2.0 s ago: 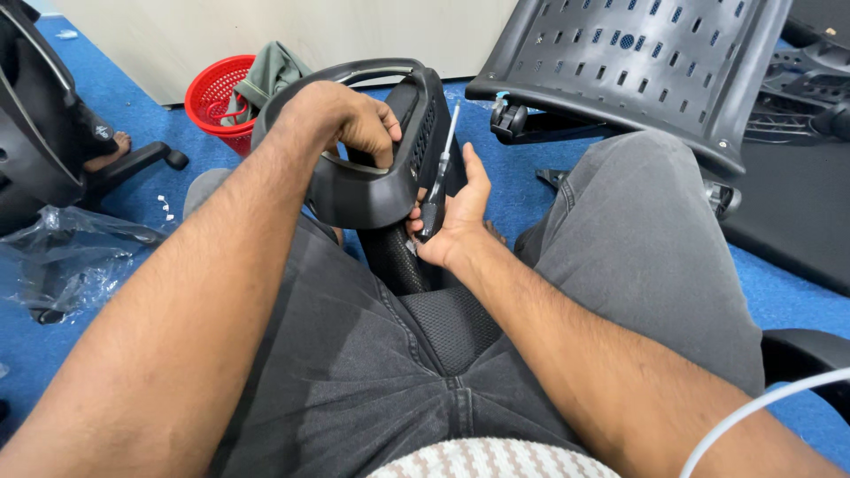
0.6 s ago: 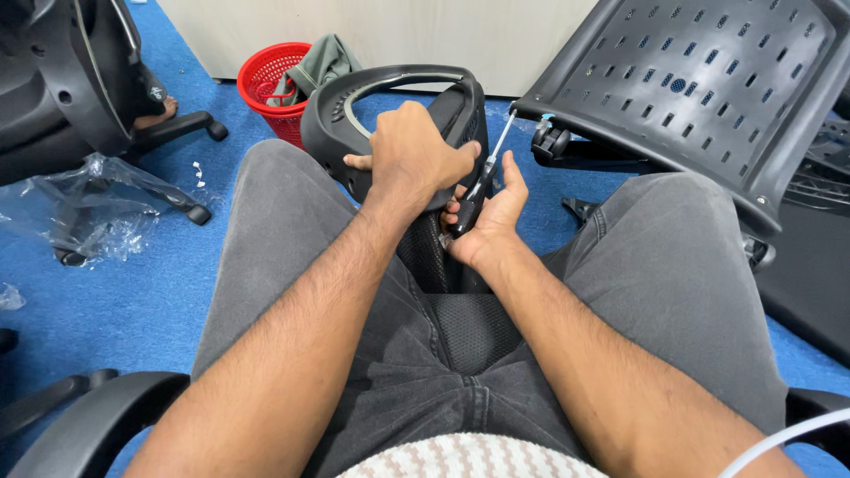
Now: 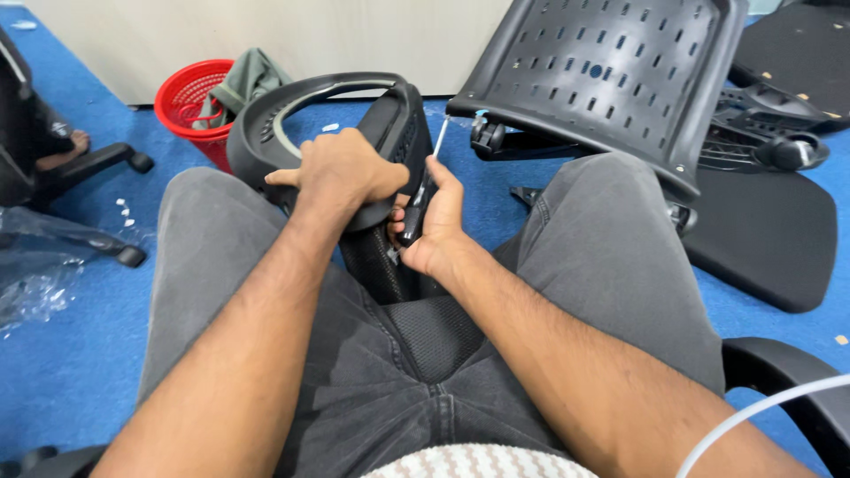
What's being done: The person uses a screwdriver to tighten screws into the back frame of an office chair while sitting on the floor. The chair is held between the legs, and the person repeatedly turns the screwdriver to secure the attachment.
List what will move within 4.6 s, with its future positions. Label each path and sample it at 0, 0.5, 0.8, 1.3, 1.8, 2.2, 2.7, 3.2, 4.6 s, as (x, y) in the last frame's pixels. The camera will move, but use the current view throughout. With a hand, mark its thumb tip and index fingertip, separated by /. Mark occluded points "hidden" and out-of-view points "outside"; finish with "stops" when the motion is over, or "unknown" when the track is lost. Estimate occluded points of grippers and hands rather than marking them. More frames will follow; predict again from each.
black-handled screwdriver: (425, 189) (444, 185) (439, 175) (429, 147) (422, 148) (421, 147) (416, 148) (417, 153) (443, 180)
black padded chair seat: (393, 219) (404, 213) (401, 214) (409, 212) (408, 212) (406, 209) (404, 209) (394, 212) (391, 213)
left hand: (395, 184)/(359, 164) (396, 182)/(347, 162) (391, 188)/(353, 169) (393, 204)/(355, 173) (398, 206)/(356, 173) (397, 206)/(355, 176) (387, 204)/(349, 165) (393, 204)/(347, 172) (354, 199)/(327, 169)
right hand: (431, 155)/(409, 190) (401, 180)/(405, 202) (398, 174)/(403, 199) (397, 190)/(401, 190) (392, 183)/(401, 194) (391, 181)/(401, 195) (388, 183)/(397, 193) (389, 190)/(399, 192) (463, 172)/(461, 165)

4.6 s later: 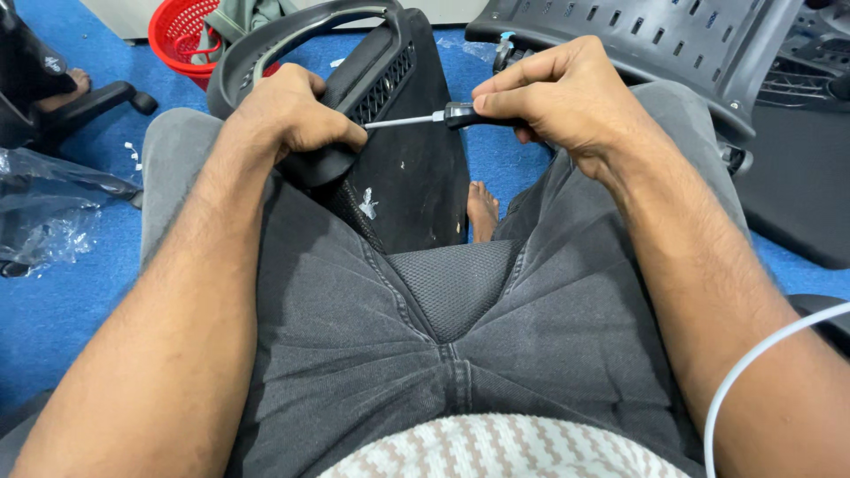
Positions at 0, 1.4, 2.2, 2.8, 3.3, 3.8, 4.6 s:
black-handled screwdriver: (458, 116) (453, 112) (447, 110) (449, 117) (442, 107) (440, 100) (437, 94)
left hand: (358, 143)/(328, 111) (358, 142)/(326, 105) (354, 151)/(313, 103) (347, 152)/(331, 129) (360, 152)/(326, 116) (335, 127)/(316, 116) (344, 158)/(317, 119)
right hand: (481, 104)/(479, 97) (477, 96)/(475, 95) (499, 66)/(492, 73) (498, 50)/(502, 114) (490, 67)/(498, 109) (483, 62)/(492, 103) (480, 54)/(483, 59)

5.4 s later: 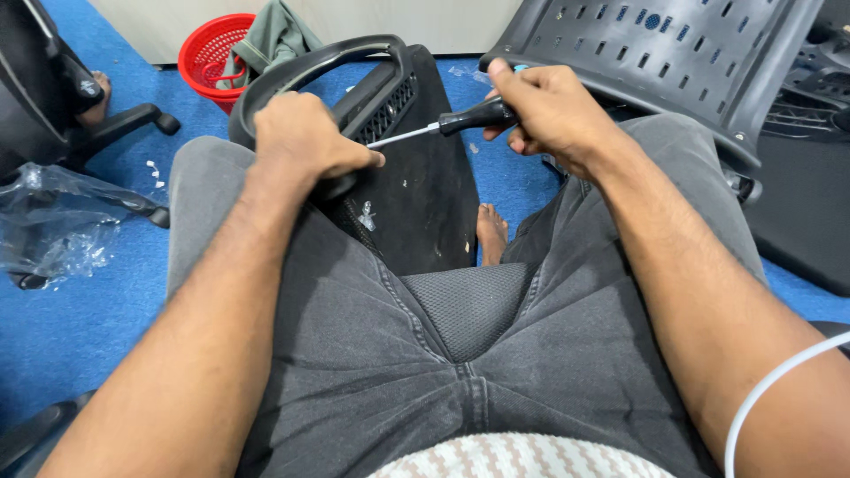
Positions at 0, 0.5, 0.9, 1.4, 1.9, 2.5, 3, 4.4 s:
black-handled screwdriver: (449, 123) (444, 116) (440, 119) (439, 117) (470, 104) (476, 106) (477, 108) (473, 117)
black plastic loop armrest: (324, 109) (316, 99) (317, 99) (314, 96) (334, 86) (330, 89) (332, 89) (337, 98)
black padded chair seat: (409, 173) (403, 164) (404, 164) (403, 162) (411, 155) stops
left hand: (378, 163)/(317, 136) (372, 166)/(314, 128) (366, 160)/(301, 124) (355, 158)/(295, 123) (377, 147)/(331, 110) (369, 135)/(322, 97) (370, 139)/(323, 99) (368, 137)/(333, 114)
right hand: (490, 73)/(492, 104) (485, 80)/(487, 105) (479, 81)/(484, 110) (481, 79)/(487, 110) (515, 68)/(514, 72) (521, 68)/(515, 84) (529, 71)/(526, 85) (522, 75)/(519, 96)

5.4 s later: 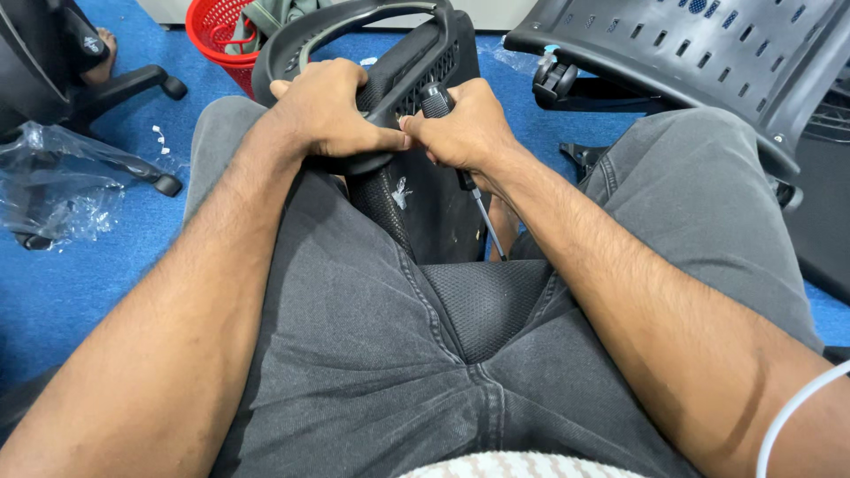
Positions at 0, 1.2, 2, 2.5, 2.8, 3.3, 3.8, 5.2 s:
black-handled screwdriver: (464, 173) (467, 183) (471, 170) stops
black plastic loop armrest: (356, 77) (359, 76) (364, 75) (362, 74) (362, 78) (364, 74) (366, 66) (382, 57)
left hand: (403, 153)/(360, 104) (399, 146)/(367, 88) (408, 145)/(375, 97) (405, 152)/(371, 106) (405, 152)/(370, 106) (432, 151)/(374, 115) (434, 147)/(383, 109) (401, 157)/(389, 104)
right hand: (404, 121)/(417, 141) (408, 113)/(429, 131) (424, 110)/(433, 127) (412, 124)/(420, 130) (416, 121)/(422, 129) (421, 119)/(425, 128) (429, 120)/(433, 125) (422, 116)/(425, 125)

